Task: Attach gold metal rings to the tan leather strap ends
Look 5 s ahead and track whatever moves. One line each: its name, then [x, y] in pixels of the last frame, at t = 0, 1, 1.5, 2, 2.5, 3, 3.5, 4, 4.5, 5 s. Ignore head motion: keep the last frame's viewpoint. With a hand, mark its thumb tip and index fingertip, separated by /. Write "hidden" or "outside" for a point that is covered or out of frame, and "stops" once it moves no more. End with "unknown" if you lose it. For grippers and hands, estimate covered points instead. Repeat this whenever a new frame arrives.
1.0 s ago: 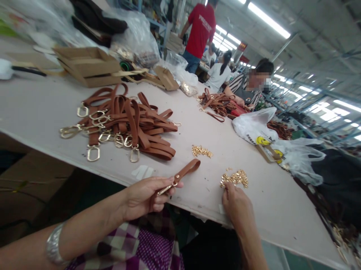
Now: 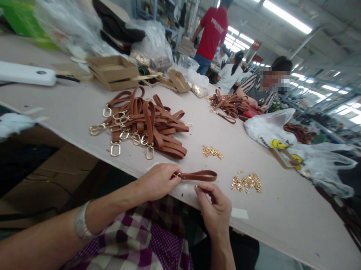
tan leather loop strap with gold clasp: [149, 127] [149, 127] [149, 127] [149, 125] [154, 120] [188, 155] [199, 164] [203, 170] [194, 165] [207, 174]
left hand: [178, 176]/[180, 181] [181, 185]/[191, 187] [139, 125]/[135, 128] [152, 143]/[144, 145] [153, 141]/[151, 142] [181, 170]/[185, 166] [182, 180]/[196, 174] [189, 184]/[195, 181] [190, 177]/[193, 171] [192, 188]/[192, 183]
right hand: [200, 189]/[199, 188] [192, 186]/[191, 179] unknown

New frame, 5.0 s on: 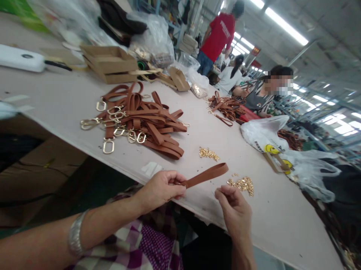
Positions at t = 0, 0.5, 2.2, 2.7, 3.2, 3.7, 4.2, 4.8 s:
tan leather loop strap with gold clasp: hidden hidden hidden hidden hidden hidden [139, 102] [204, 171]
tan leather loop strap with gold clasp: [110, 128] [110, 128] hidden [100, 136] [95, 140] [109, 134] stops
left hand: [188, 190]/[187, 185] [184, 189]/[184, 190] [112, 138]/[107, 129] [106, 147]/[105, 139] [106, 150]/[107, 143] [109, 128]/[107, 118] [132, 109]/[135, 111] [187, 183]/[193, 180]
right hand: [218, 193]/[219, 189] [190, 194]/[187, 192] unknown

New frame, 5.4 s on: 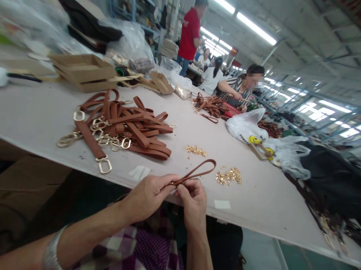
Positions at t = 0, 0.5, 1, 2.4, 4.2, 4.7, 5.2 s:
tan leather loop strap with gold clasp: [192, 173] [183, 158] [183, 157] [186, 161] hidden hidden hidden
tan leather loop strap with gold clasp: [90, 140] [90, 140] [90, 140] [90, 140] [90, 140] [83, 146] [81, 150]
left hand: [175, 187]/[186, 183] [172, 173]/[176, 172] [173, 175]/[176, 172] [176, 174]/[174, 174] [113, 156]/[109, 153] [94, 141]/[75, 131] [80, 136]/[84, 124]
right hand: [181, 185]/[183, 186] [212, 176]/[212, 172] [219, 174]/[214, 172] [219, 174]/[214, 171] unknown

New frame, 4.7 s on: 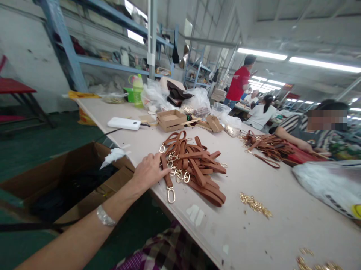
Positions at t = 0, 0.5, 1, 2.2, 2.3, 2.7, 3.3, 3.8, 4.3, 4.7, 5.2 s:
tan leather loop strap with gold clasp: hidden hidden hidden [234, 201] [236, 197] [238, 184] [259, 177] [269, 189] [270, 191] [275, 194] [263, 184]
tan leather loop strap with gold clasp: [166, 173] [162, 174] [156, 174] [170, 152] stops
left hand: [171, 168]/[163, 159] [164, 163]/[167, 154] [159, 166]/[162, 155] [238, 223]/[233, 228] [236, 217]/[232, 225] [239, 196]/[236, 195] [253, 192]/[255, 189] [261, 202]/[266, 202] [259, 202]/[269, 200] [262, 204]/[269, 202] [258, 187]/[256, 197]

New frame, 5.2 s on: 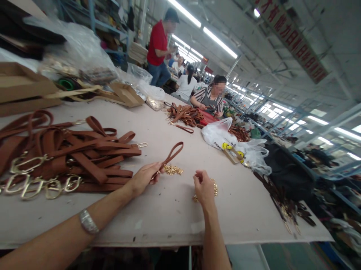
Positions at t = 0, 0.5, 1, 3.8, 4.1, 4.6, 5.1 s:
tan leather loop strap with gold clasp: [168, 158] [172, 161] [181, 172] hidden hidden hidden hidden
tan leather loop strap with gold clasp: [7, 154] [7, 154] [7, 154] hidden [28, 176] [125, 186] [158, 188]
left hand: [163, 163]/[164, 171] [165, 174]/[164, 172] [169, 182]/[168, 180] unknown
right hand: [193, 176]/[193, 173] [200, 183]/[193, 180] [200, 181]/[193, 177] [187, 188]/[188, 187] [179, 175]/[180, 178] [175, 180]/[176, 177] [157, 206]/[160, 199]

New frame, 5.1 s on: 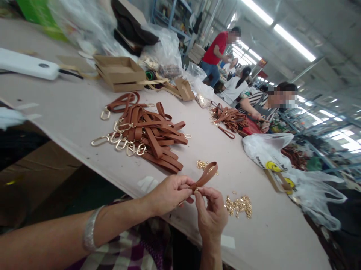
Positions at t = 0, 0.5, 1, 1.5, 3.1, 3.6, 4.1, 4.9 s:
tan leather loop strap with gold clasp: hidden hidden hidden hidden hidden [153, 125] [145, 120] [181, 175]
left hand: [196, 192]/[199, 191] [190, 195]/[200, 193] [194, 192]/[198, 187] [191, 190]/[195, 186] [186, 194]/[193, 193] [147, 132]/[149, 129] [134, 123]/[132, 126] [168, 183]/[168, 179]
right hand: [197, 195]/[201, 191] [196, 197]/[201, 195] [217, 197]/[221, 194] [231, 194]/[229, 189] [195, 194]/[202, 189] unknown

